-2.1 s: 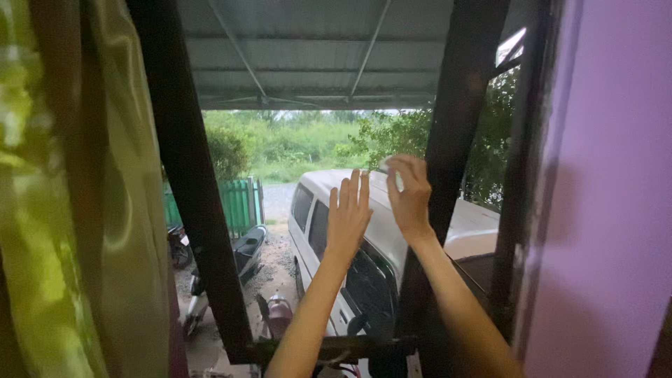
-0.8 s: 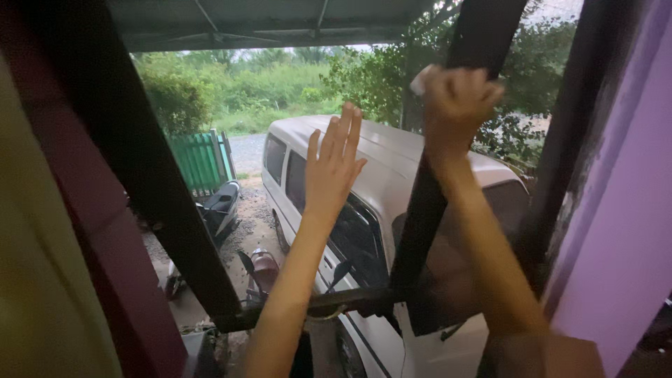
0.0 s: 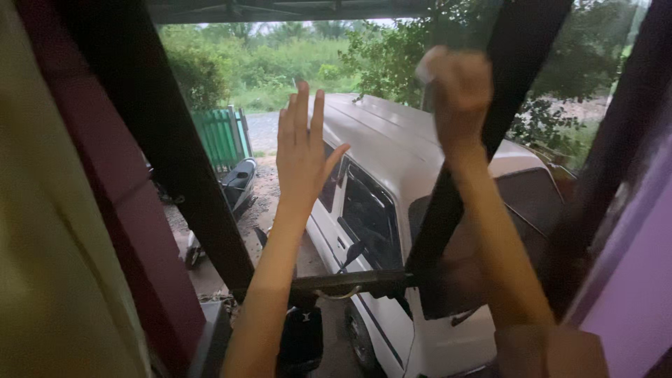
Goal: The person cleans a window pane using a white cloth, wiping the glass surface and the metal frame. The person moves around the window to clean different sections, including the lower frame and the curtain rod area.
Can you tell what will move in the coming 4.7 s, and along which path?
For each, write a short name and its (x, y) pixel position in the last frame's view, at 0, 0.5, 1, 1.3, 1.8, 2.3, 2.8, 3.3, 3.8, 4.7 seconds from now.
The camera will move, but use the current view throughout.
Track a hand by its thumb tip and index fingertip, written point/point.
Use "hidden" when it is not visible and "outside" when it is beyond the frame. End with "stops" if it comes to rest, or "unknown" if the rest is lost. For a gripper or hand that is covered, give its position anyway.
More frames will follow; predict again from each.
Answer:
small white cloth: (426, 68) (398, 57) (404, 57) (361, 63) (340, 83) (340, 91) (323, 114) (326, 100) (333, 79) (453, 77)
left hand: (352, 150)/(317, 95) (349, 147)/(316, 93) (354, 147)/(325, 94) (356, 148)/(325, 94) (347, 149)/(316, 91) (347, 148)/(315, 90) (334, 147)/(268, 87) (327, 157)/(276, 87) (330, 158)/(280, 92) (375, 164)/(344, 100)
right hand: (429, 61)/(429, 66) (401, 76)/(397, 63) (412, 88)/(398, 62) (367, 101)/(356, 71) (345, 112)/(330, 87) (362, 114)/(331, 92) (332, 149)/(313, 120) (335, 138)/(315, 108) (346, 124)/(330, 88) (461, 124)/(444, 77)

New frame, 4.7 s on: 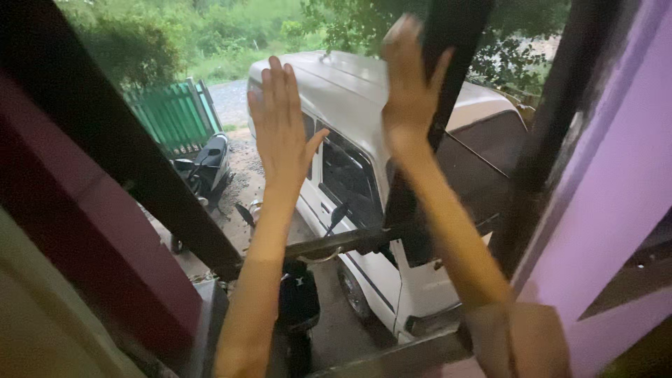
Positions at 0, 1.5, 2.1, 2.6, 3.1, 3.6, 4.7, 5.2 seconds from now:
small white cloth: (400, 28) hidden hidden hidden (359, 53) (325, 44) (239, 32) (181, 32)
left hand: (333, 132)/(285, 65) (334, 135)/(298, 59) (332, 136)/(295, 61) (332, 137)/(292, 65) (331, 139)/(297, 63) (269, 132)/(207, 82) (261, 142)/(198, 90) (259, 143)/(195, 91)

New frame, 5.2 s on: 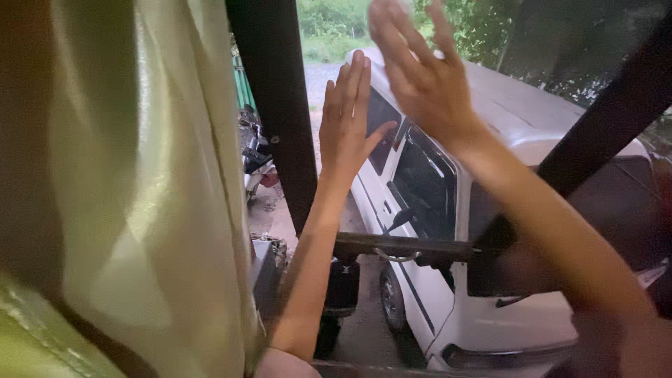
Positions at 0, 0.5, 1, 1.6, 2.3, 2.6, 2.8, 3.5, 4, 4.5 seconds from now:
small white cloth: (386, 6) hidden hidden outside outside outside outside outside (329, 13) (356, 8)
left hand: (396, 129)/(366, 66) (393, 127)/(364, 65) (391, 125)/(369, 66) (353, 28)/outside (322, 25)/outside (325, 29)/outside (322, 27)/outside (310, 15)/outside (302, 8)/outside (309, 14)/outside
right hand: (399, 45)/(390, 29) (380, 18)/outside outside outside outside outside outside (341, 51)/(319, 17) (344, 66)/(316, 26) (359, 60)/(344, 17)

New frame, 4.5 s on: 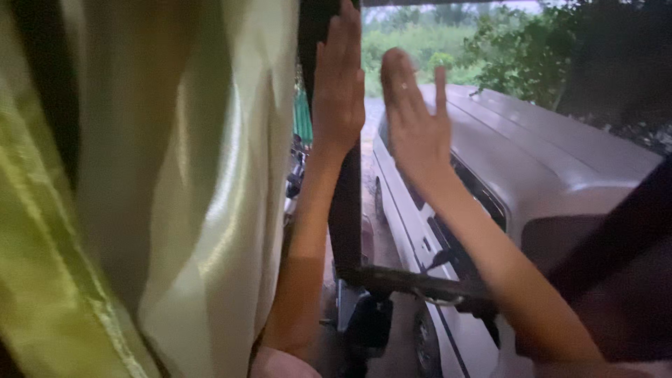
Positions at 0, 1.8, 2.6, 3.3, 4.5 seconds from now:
small white cloth: (400, 61) hidden hidden hidden (407, 103)
left hand: (357, 68)/(351, 26) (355, 68)/(354, 19) (367, 95)/(313, 78) (368, 100)/(312, 87) (375, 111)/(318, 82)
right hand: (400, 106)/(388, 69) outside unknown

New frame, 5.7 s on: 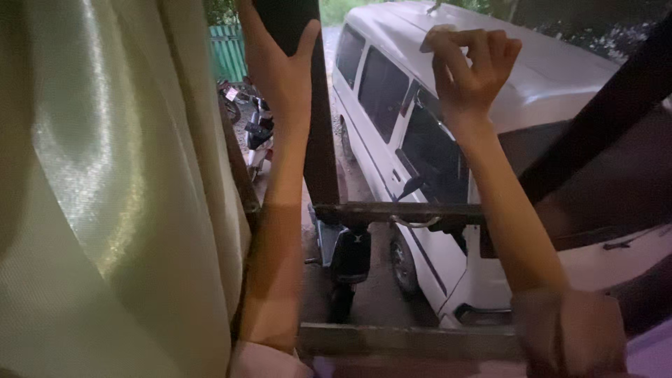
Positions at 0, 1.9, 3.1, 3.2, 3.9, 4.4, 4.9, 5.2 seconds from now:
small white cloth: (437, 38) hidden (499, 7) (498, 14) outside outside outside (639, 8)
left hand: (317, 28)/outside (402, 118)/(401, 77) (473, 24)/(498, 6) (477, 25)/(502, 8) (486, 0)/outside outside (617, 7)/outside (619, 26)/(647, 2)
right hand: (447, 41)/(436, 43) outside (594, 113)/(655, 74) (576, 117)/(651, 77) (562, 125)/(634, 81) (563, 136)/(623, 86) (565, 137)/(617, 93) (562, 139)/(616, 92)

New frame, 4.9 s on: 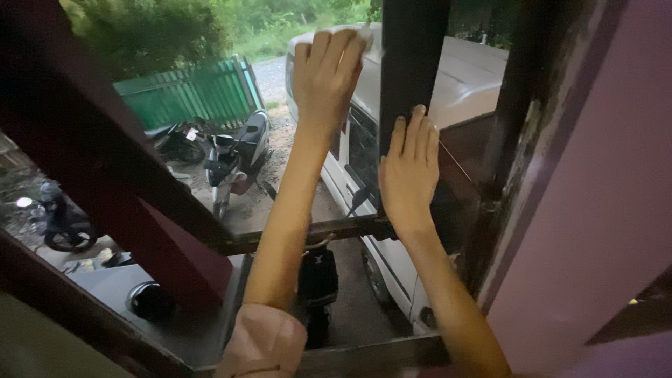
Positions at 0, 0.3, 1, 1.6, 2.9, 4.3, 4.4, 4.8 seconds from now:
small white cloth: (365, 38) (376, 53) (377, 109) (375, 35) hidden (315, 92) (324, 110) (317, 129)
left hand: (358, 55)/(358, 40) (373, 68)/(374, 50) (375, 115)/(375, 104) (362, 43)/(362, 28) (328, 61)/(325, 60) (318, 99)/(312, 92) (321, 116)/(315, 108) (314, 137)/(309, 126)

